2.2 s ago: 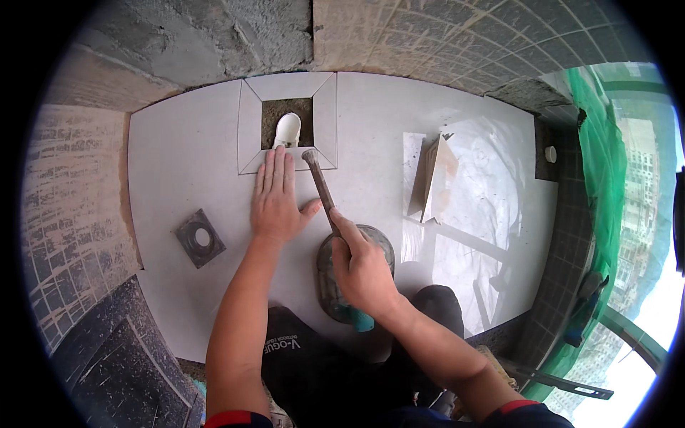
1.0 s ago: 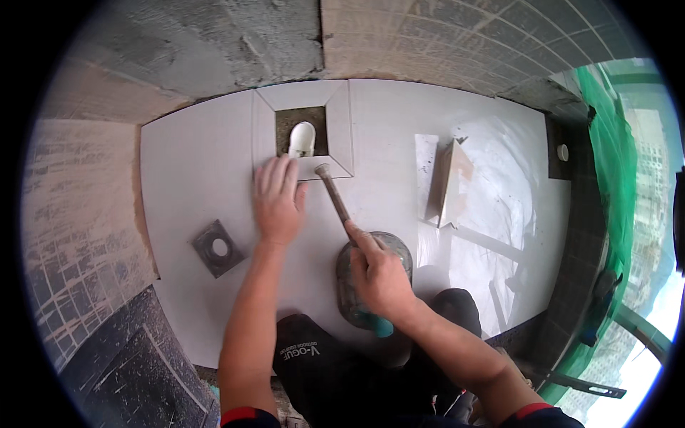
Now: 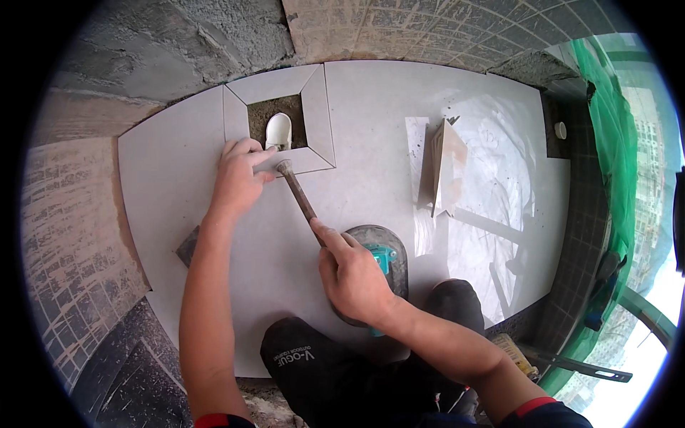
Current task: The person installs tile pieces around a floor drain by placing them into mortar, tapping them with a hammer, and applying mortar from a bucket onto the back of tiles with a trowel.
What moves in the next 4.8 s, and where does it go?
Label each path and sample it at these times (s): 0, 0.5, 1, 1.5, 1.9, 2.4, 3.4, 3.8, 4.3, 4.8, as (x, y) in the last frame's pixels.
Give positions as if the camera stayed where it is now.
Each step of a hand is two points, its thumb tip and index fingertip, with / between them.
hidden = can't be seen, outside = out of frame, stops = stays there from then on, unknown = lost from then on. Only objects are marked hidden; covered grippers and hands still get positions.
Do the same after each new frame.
wooden-handled hammer: (306, 210) (323, 206) (364, 196) (391, 189) (407, 174) (402, 172) (395, 177) (396, 174) (397, 177) (418, 209)
trapezoid white tile piece: (318, 116) (318, 116) (318, 116) (318, 116) (318, 116) (318, 116) (311, 105) (314, 116) (286, 224) (383, 399)
left hand: (267, 176)/(272, 148) (267, 177)/(271, 149) (334, 211)/(313, 169) (295, 204)/(259, 173) (286, 180)/(276, 151) (286, 172)/(285, 148) (320, 126)/(296, 130) (301, 117)/(298, 125) (264, 219)/(286, 205) (344, 381)/(390, 346)
right hand: (326, 257)/(321, 220) (342, 253)/(336, 220) (383, 245)/(379, 215) (404, 234)/(403, 204) (412, 215)/(414, 187) (406, 212)/(409, 185) (391, 213)/(403, 211) (389, 214)/(403, 213) (389, 219)/(405, 210) (484, 327)/(484, 319)

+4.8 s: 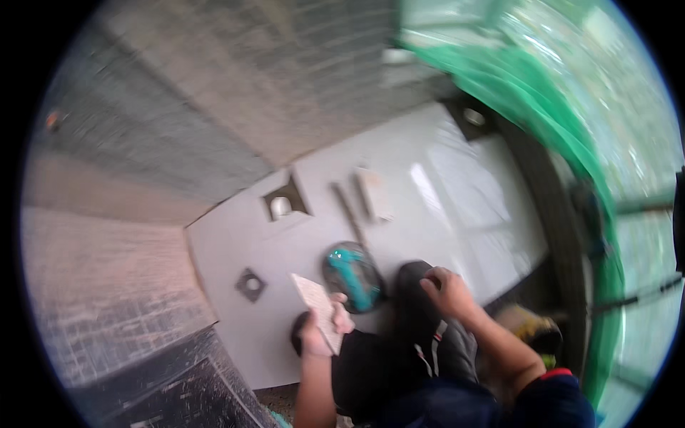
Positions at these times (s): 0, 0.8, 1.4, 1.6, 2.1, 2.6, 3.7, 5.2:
trapezoid white tile piece: (318, 310) (435, 356) (456, 358) (467, 358) (498, 343) (484, 363) (472, 325) (444, 364)
trowel with yellow-green handle: hidden hidden (504, 346) (515, 347) (538, 348) (511, 316) (495, 342) (508, 322)
left hand: (304, 310)/(338, 297) (430, 342)/(432, 332) (444, 340)/(453, 338) (455, 339)/(463, 342) (490, 330)/(495, 320) (467, 347)/(478, 321) (455, 309)/(458, 285) (427, 349)/(446, 323)
right hand: (423, 281)/(428, 278) (515, 352)/(514, 348) (502, 363)/(504, 362) (518, 368)/(519, 368) (544, 396)/(537, 392) (508, 380)/(510, 362) (526, 389)/(510, 386) (535, 362)/(525, 367)

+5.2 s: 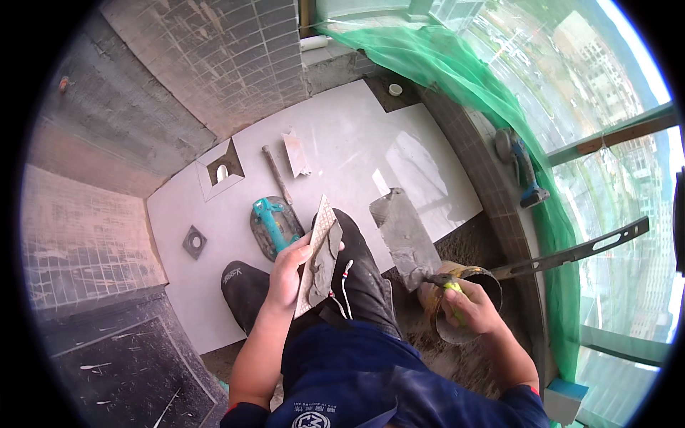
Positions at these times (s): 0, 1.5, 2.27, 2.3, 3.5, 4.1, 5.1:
trapezoid white tile piece: (320, 257) (320, 289) (333, 307) (329, 304) (276, 243) (263, 234) (231, 236)
trowel with yellow-green handle: (409, 242) (380, 255) (403, 205) (404, 198) (356, 253) (377, 219) (484, 268)
left hand: (308, 245)/(334, 230) (308, 260)/(340, 276) (319, 290)/(349, 297) (314, 283)/(346, 292) (296, 255)/(275, 222) (271, 262)/(244, 224) (206, 246)/(226, 219)
right hand: (449, 290)/(443, 301) (448, 296)/(438, 304) (465, 258)/(474, 265) (466, 254)/(472, 264) (367, 303)/(374, 286) (413, 307)/(412, 313) (502, 316)/(502, 332)

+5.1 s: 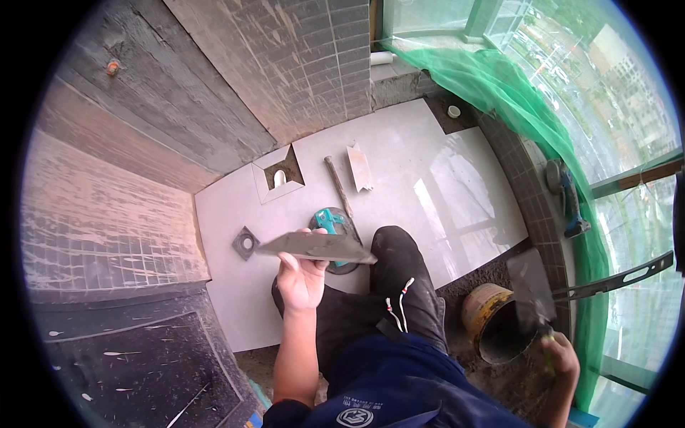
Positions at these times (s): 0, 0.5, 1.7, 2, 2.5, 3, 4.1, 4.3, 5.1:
wooden-handled hammer: (340, 189) (340, 189) (340, 189) (340, 189) (340, 189) (342, 182) (311, 174) stops
trapezoid white tile piece: (317, 248) (310, 236) (294, 162) stops
trowel with yellow-green handle: (532, 294) (513, 352) hidden hidden hidden hidden hidden hidden hidden
left hand: (282, 254)/(305, 229) (290, 231)/(314, 221) (299, 165)/(288, 172) (299, 166)/(289, 172) (295, 166)/(286, 169) (308, 187)/(294, 174) stops
right hand: (543, 339)/(540, 355) (509, 370)/(517, 369) (390, 245)/(390, 241) (390, 245)/(390, 242) (386, 239)/(386, 235) (349, 201)/(350, 187) (330, 187)/(321, 176) stops

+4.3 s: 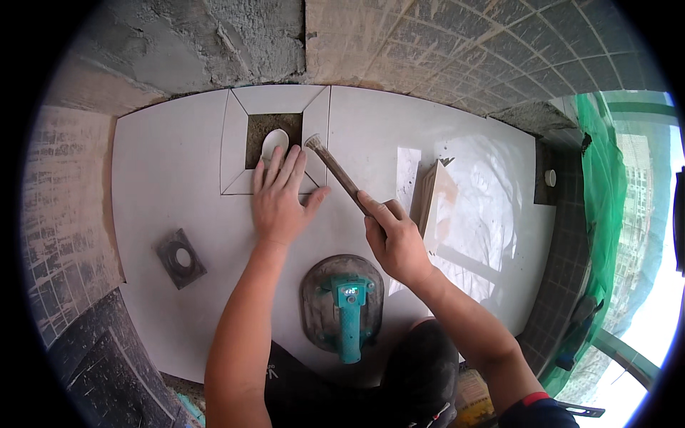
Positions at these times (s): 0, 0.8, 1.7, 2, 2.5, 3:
wooden-handled hammer: (347, 183) (348, 179) (348, 171) (355, 171) (356, 188) (349, 179)
right hand: (370, 222)/(362, 192) (370, 216)/(363, 188) (371, 208)/(363, 179) (377, 210)/(370, 181) (381, 221)/(371, 195) (374, 215)/(365, 188)

